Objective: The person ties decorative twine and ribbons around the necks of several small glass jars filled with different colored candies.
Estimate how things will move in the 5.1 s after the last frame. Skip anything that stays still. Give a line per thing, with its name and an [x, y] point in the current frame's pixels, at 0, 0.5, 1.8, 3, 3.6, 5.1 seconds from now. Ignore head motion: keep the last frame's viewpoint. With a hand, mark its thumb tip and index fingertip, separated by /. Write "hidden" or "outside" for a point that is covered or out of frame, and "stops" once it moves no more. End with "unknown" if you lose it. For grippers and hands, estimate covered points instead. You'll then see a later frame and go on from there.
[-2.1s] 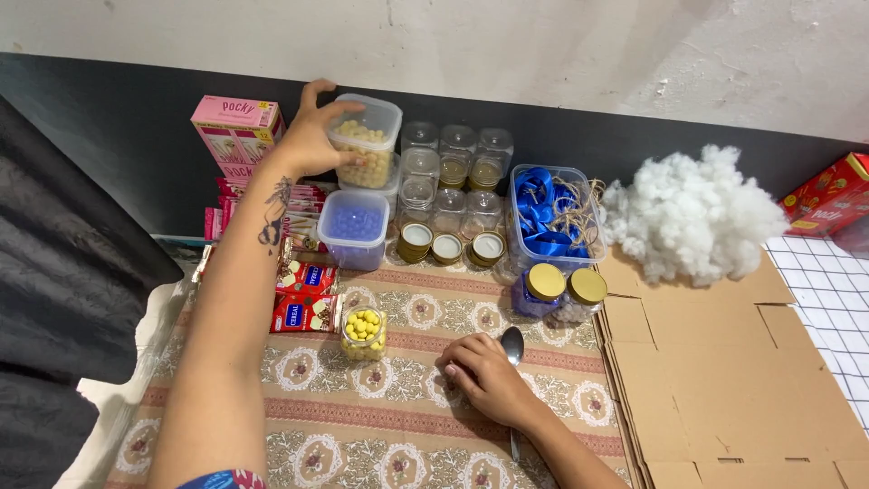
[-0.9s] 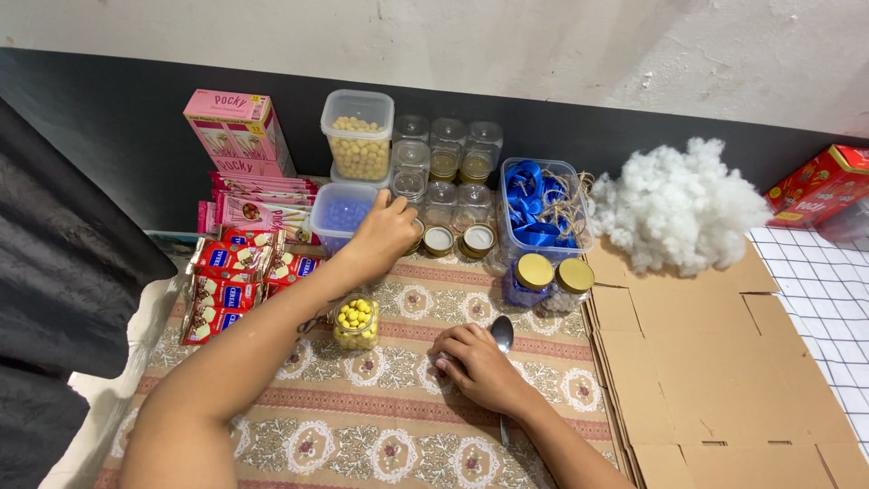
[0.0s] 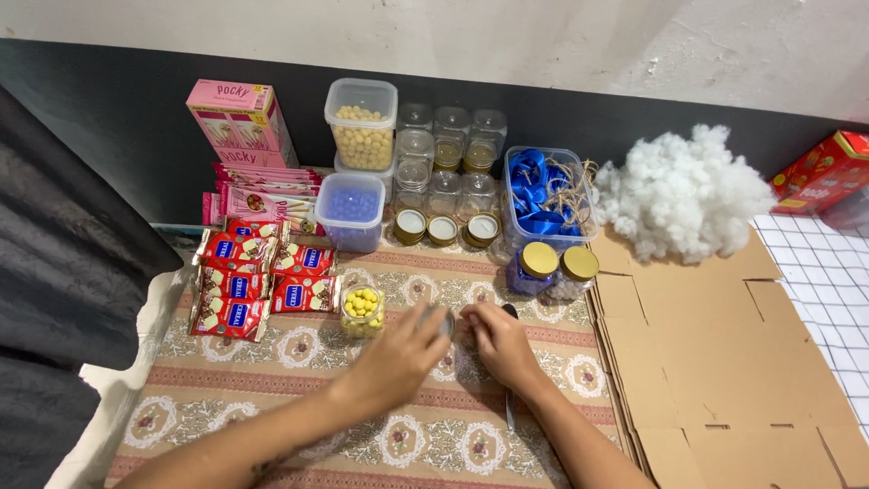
small glass jar of yellow candies: [363, 311] [363, 311] [365, 311] [415, 348] stops
gold metal jar lid: [443, 323] [433, 341] [464, 317] [466, 309] stops
translucent white inner jar seal: [425, 274] [434, 342] [475, 308] [413, 333] [419, 338] [417, 340]
left hand: [405, 346]/[438, 339] [434, 365]/[435, 329] [388, 323]/[375, 266] [424, 373]/[416, 307] [422, 366]/[424, 309] [406, 333]/[427, 323]
right hand: [476, 325]/[462, 320] [448, 345]/[442, 330] [475, 315]/[477, 317] [414, 339]/[420, 339] [440, 315]/[434, 299] [434, 326]/[427, 311]

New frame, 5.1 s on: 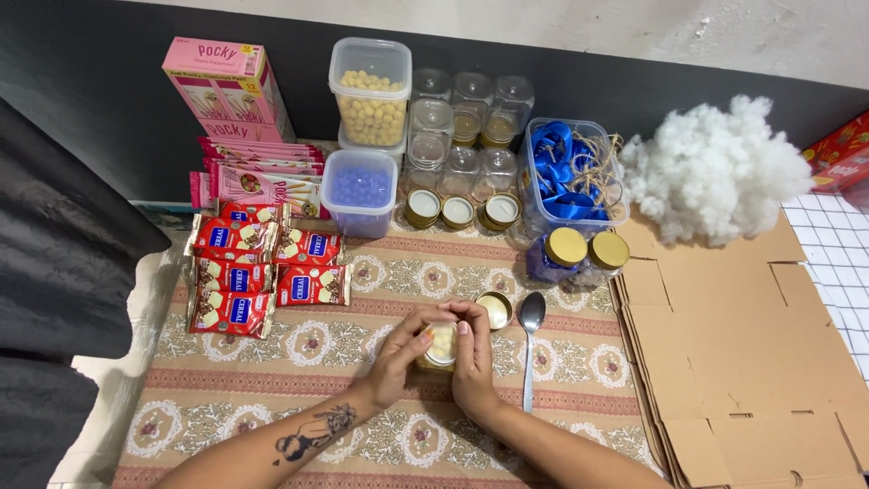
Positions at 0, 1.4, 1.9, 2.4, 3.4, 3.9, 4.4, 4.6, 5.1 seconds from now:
gold metal jar lid: [492, 311] [492, 311] [492, 311] [498, 310] [458, 333] stops
left hand: [429, 335]/[452, 322] [451, 360]/[460, 311] [459, 359]/[464, 321] [448, 349]/[464, 313] [463, 370]/[449, 316] [465, 374]/[450, 317] [464, 371]/[450, 317] stops
right hand: [459, 326]/[450, 308] [454, 317]/[450, 297] [461, 325]/[455, 298] [489, 309]/[484, 283] [454, 358]/[441, 322] [457, 360]/[437, 334] [451, 358]/[431, 325] [452, 363]/[426, 331] [452, 359]/[431, 335]

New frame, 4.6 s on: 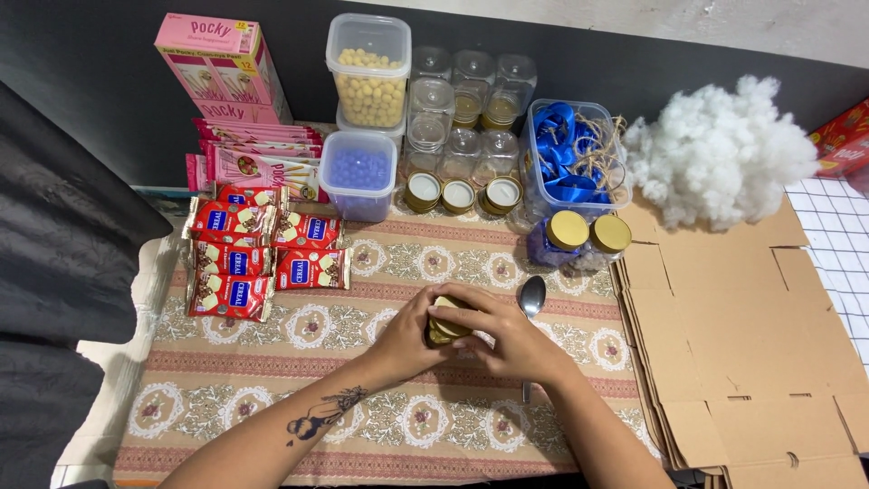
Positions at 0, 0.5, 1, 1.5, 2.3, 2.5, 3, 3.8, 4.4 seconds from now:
right hand: [454, 344]/[429, 312] [454, 340]/[433, 317] [447, 345]/[427, 314] [453, 342]/[431, 292] [467, 340]/[455, 284] [453, 352]/[466, 301] [442, 349]/[457, 293] [448, 350]/[449, 280] [446, 346]/[447, 294]

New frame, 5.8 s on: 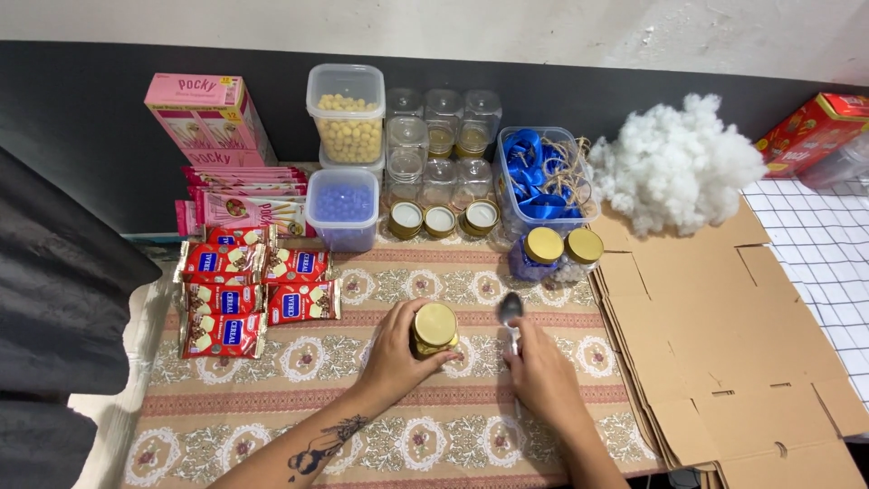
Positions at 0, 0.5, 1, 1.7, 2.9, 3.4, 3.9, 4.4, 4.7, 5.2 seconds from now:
metal spoon: [513, 334] [530, 305] [549, 188] [543, 215] stops
piece of brown twine: hidden hidden hidden [578, 175] [554, 174] [665, 163] [564, 195] [444, 280] [437, 310] [436, 346]
left hand: [458, 357]/[428, 300] [457, 357]/[429, 302] [457, 357]/[429, 302] [449, 357]/[426, 306] [547, 197]/[546, 144] [529, 173]/[530, 174] [562, 219]/[573, 193] [410, 296]/[420, 291] [406, 323]/[417, 313] [419, 343]/[414, 325]
right hand: [510, 356]/[508, 330] [544, 326]/[533, 313] [561, 219]/[545, 187] [573, 178]/[592, 161] [563, 169]/[555, 167] [749, 148]/[733, 147] [564, 196]/[555, 189] [475, 291]/[466, 283] [472, 321]/[451, 310] [435, 353]/[446, 322]

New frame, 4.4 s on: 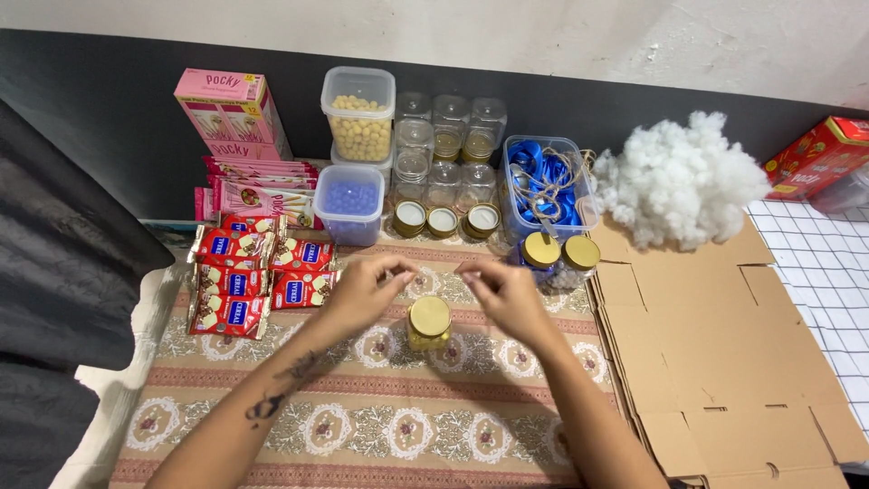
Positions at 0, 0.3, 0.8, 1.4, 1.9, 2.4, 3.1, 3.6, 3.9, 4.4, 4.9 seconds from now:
small glass jar of yellow candies: [429, 326] [429, 326] [429, 336] [437, 348] [435, 346] stops
piece of brown twine: [437, 273] [430, 302] [426, 337] [398, 320] [404, 321] [445, 317] [445, 287] [449, 286] [441, 298] [441, 296] [431, 321]
left hand: [404, 286]/[413, 282] [399, 313]/[410, 304] [410, 332]/[407, 316] [366, 298]/[361, 312] [372, 281]/[355, 310] [420, 292]/[427, 289] [454, 295]/[455, 285] [442, 279]/[444, 278] [442, 289]/[438, 279] [427, 287]/[429, 290] [388, 327]/[380, 321]
right hand: [467, 285]/[458, 278] [462, 315]/[443, 303] [424, 343]/[439, 315] [429, 328]/[450, 343] [430, 326]/[450, 339] [473, 304]/[467, 300] [449, 270]/[437, 264] [472, 282]/[463, 289] [453, 308]/[442, 307] [447, 274]/[436, 271] [487, 312]/[489, 326]

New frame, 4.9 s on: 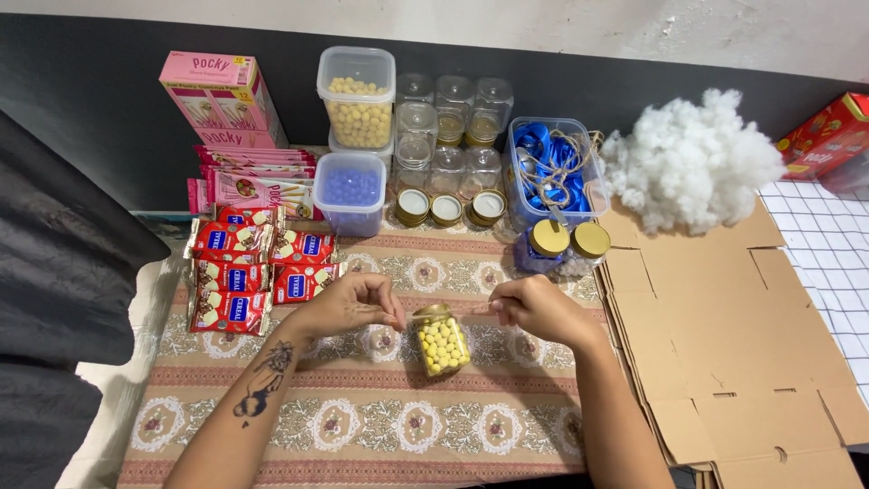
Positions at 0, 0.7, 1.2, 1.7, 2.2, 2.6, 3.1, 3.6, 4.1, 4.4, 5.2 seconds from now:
small glass jar of yellow candies: [440, 341] [434, 335] [438, 335] [437, 347] [437, 347] [441, 346] [441, 347] [431, 359] [429, 358] [433, 358] [436, 357]
left hand: [399, 326]/[389, 320] [391, 317]/[381, 316] [418, 324]/[410, 324] [413, 322]/[416, 327] [424, 315]/[425, 337] [430, 312]/[436, 322] [425, 321]/[445, 312] [434, 334]/[435, 336] [434, 334]/[438, 330] [436, 330]/[439, 333] [435, 319]/[433, 340]
right hand: [499, 307]/[500, 320] [504, 305]/[490, 298] [451, 313]/[443, 294] [459, 321]/[458, 321] [454, 320]/[454, 320] [456, 314]/[454, 316] [444, 315]/[438, 315] [427, 332]/[422, 323] [433, 324]/[422, 321] [438, 322]/[437, 320] [445, 320]/[436, 319]

